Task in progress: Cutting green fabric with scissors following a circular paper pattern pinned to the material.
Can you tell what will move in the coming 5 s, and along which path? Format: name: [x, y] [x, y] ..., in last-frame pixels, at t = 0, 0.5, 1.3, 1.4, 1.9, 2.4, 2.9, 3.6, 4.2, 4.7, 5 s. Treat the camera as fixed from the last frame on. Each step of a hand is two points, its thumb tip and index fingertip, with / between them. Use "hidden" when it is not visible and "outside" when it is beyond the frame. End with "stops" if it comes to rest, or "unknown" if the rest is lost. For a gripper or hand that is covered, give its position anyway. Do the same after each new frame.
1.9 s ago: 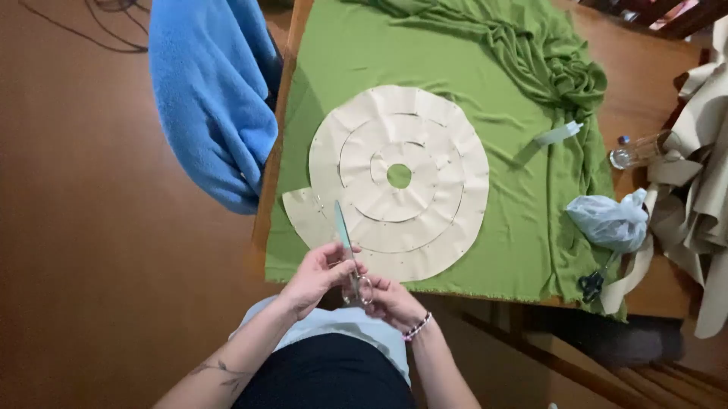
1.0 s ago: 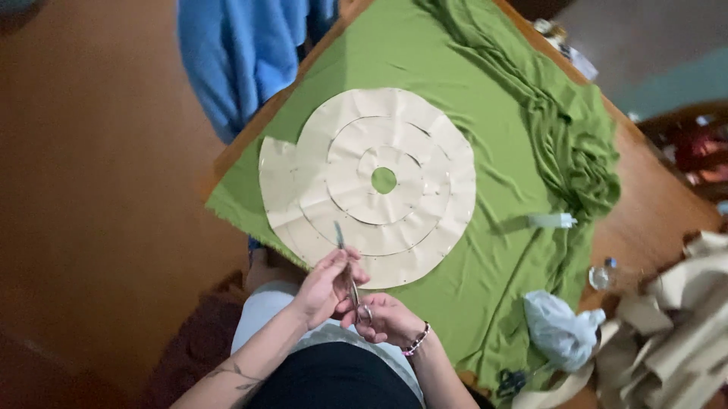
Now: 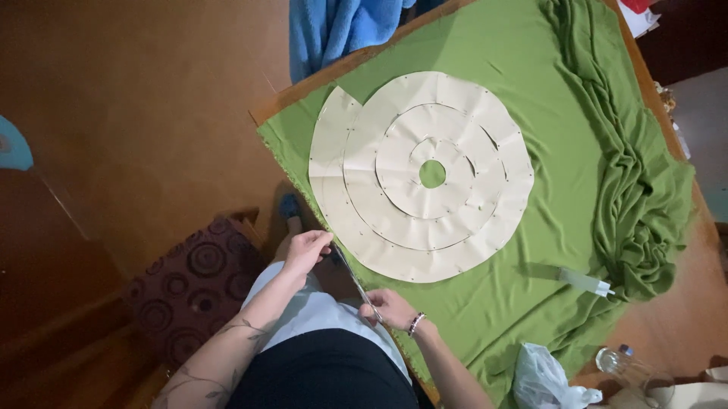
silver scissors: [363, 292] [360, 279] [356, 271] [355, 269] [352, 269] [348, 258] [344, 256] [334, 244] [323, 233] [314, 222] [310, 213]
green fabric scrap: hidden hidden hidden hidden hidden hidden [307, 201] [302, 193] [296, 186] [291, 173] [289, 164]
left hand: [332, 235]/[331, 239] [331, 234]/[330, 238] [330, 235]/[329, 237] [330, 236]/[329, 238] [329, 236]/[328, 238] [324, 239]/[325, 241] [322, 241]/[323, 242] [313, 245]/[315, 249] [300, 248]/[302, 251] [281, 241]/[280, 246] [271, 237]/[266, 243]
right hand: [351, 312]/[366, 317] [350, 297]/[366, 305] [348, 286]/[367, 298] [345, 283]/[365, 296] [339, 283]/[357, 297] [337, 272]/[354, 286] [332, 266]/[351, 284] [321, 251]/[340, 271] [309, 236]/[329, 256] [299, 225]/[317, 248] [294, 214]/[310, 237]

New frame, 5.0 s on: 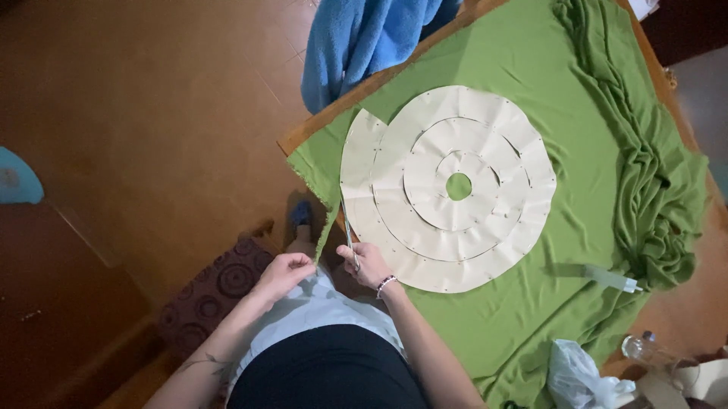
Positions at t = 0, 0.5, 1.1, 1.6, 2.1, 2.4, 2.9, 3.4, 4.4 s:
silver scissors: [350, 241] [344, 231] [339, 216] [337, 205] [337, 195] [336, 194] [335, 182] [336, 168] [338, 150]
green fabric scrap: [326, 195] [325, 184] [321, 174] [317, 164] [313, 163] [310, 162] [308, 161] [305, 159] [301, 157]
left hand: [317, 269]/[312, 275] [297, 266]/[291, 269] [275, 250]/[265, 252] [254, 233]/[244, 234] [244, 222]/[232, 224] [240, 221]/[229, 223] [237, 220]/[225, 222] [236, 215]/[223, 217] [221, 212]/[213, 216]
right hand: [335, 244]/[353, 264] [329, 231]/[341, 256] [323, 217]/[333, 243] [322, 203]/[327, 232] [322, 189]/[325, 219] [320, 191]/[328, 220] [319, 177]/[323, 205] [323, 161]/[322, 189] [327, 141]/[321, 168]

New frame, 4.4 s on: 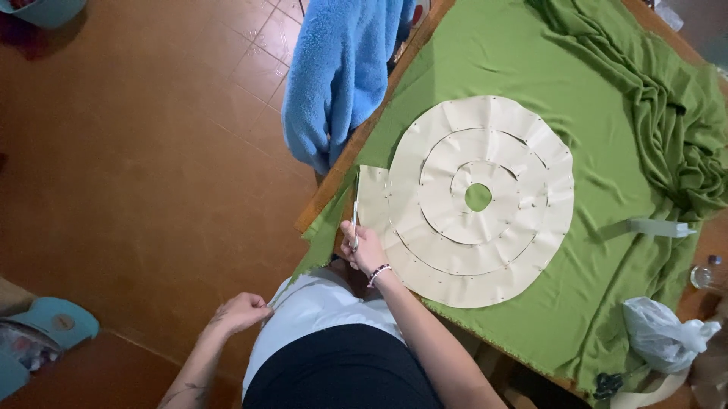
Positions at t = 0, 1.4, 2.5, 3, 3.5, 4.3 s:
silver scissors: [355, 220] [469, 270] [667, 301] [607, 302] [472, 311] [368, 280]
green fabric scrap: [323, 239] [402, 290] [627, 289] [600, 293] stops
left hand: [271, 314]/[265, 319] [483, 374]/[475, 367] unknown
right hand: [342, 218]/[346, 243] [482, 307]/[440, 299] [644, 287]/[633, 308] [585, 289]/[571, 294] [470, 297]/[449, 296] [364, 262]/[342, 264]

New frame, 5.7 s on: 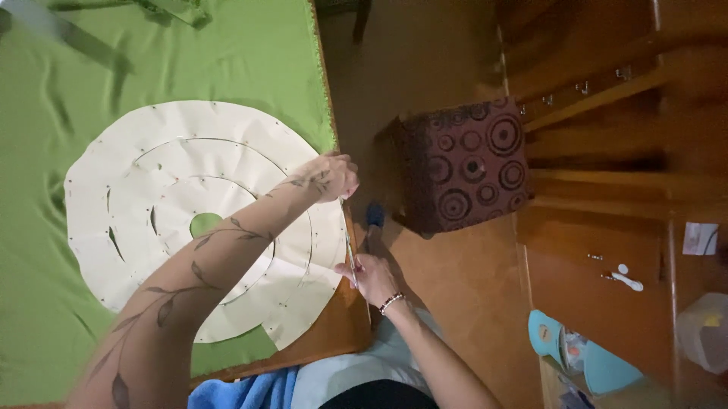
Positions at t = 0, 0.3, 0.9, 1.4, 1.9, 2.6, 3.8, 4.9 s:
silver scissors: [350, 252] [348, 249] [350, 246] [347, 232] [345, 207] [350, 200] [333, 163] [337, 160]
left hand: [352, 189]/[341, 193] [359, 186]/[346, 191] [355, 178]/[353, 181] [353, 169]/[355, 172] [351, 187]/[349, 193] [358, 180]/[360, 187] [359, 165]/[359, 166] [338, 193]/[340, 180]
right hand: [332, 266]/[354, 281] [330, 260]/[350, 276] [333, 261]/[354, 277] [333, 245]/[350, 265] [344, 236]/[349, 246] [384, 226]/[389, 231] [379, 229]/[382, 228] [392, 215]/[395, 212]

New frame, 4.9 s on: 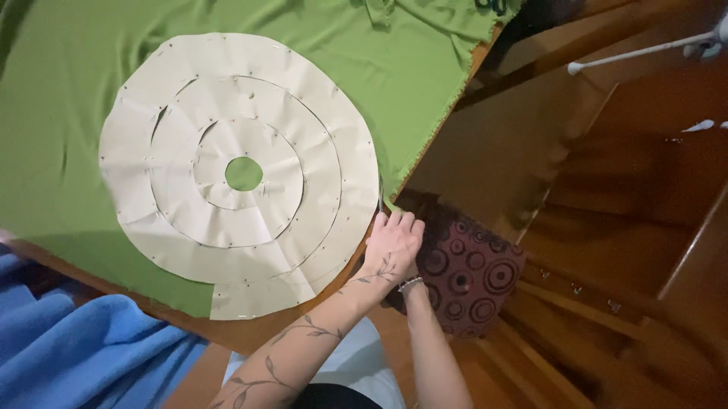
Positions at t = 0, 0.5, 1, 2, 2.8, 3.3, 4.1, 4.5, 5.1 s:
silver scissors: [381, 202] [380, 201] [387, 221] [389, 214] [389, 191] [391, 192] [389, 178] [394, 174] [396, 182]
left hand: [368, 234]/[378, 226] [417, 233]/[411, 226] [370, 195]/[375, 162] [363, 218]/[366, 205] [330, 258]/[334, 252] [305, 263]/[310, 254] [368, 259]/[367, 242] [388, 228]/[395, 206] [390, 227]/[394, 212]
right hand: [388, 280]/[392, 279] [380, 257]/[386, 257] [370, 235]/[383, 257] [378, 229]/[382, 247] [378, 208]/[389, 227] [386, 209]/[387, 223] [392, 199]/[388, 210] [389, 191]/[399, 208] [385, 195]/[402, 216]

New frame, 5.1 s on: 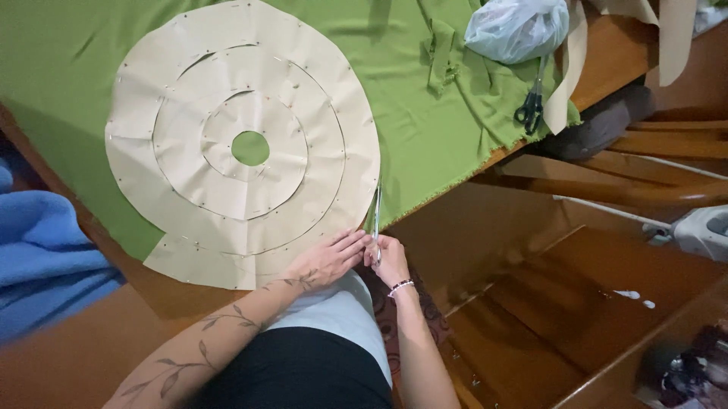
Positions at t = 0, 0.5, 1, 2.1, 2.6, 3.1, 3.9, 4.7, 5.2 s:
silver scissors: [377, 226] [376, 221] [377, 219] [383, 207] [386, 190] [383, 187] [386, 172] [388, 157] [386, 156]
left hand: [353, 263]/[362, 251] [349, 264]/[359, 255] [350, 252]/[359, 240] [368, 183]/[376, 151] [369, 182]/[375, 144] [364, 181]/[371, 143] [365, 163]/[373, 135] [365, 145]/[363, 116] [362, 142]/[361, 114]
right hand: [362, 233]/[366, 257] [361, 224]/[369, 251] [362, 221]/[368, 252] [364, 215]/[377, 244] [367, 198]/[383, 224] [366, 197]/[383, 222] [366, 188]/[387, 208] [370, 171]/[391, 190] [371, 173]/[392, 193]

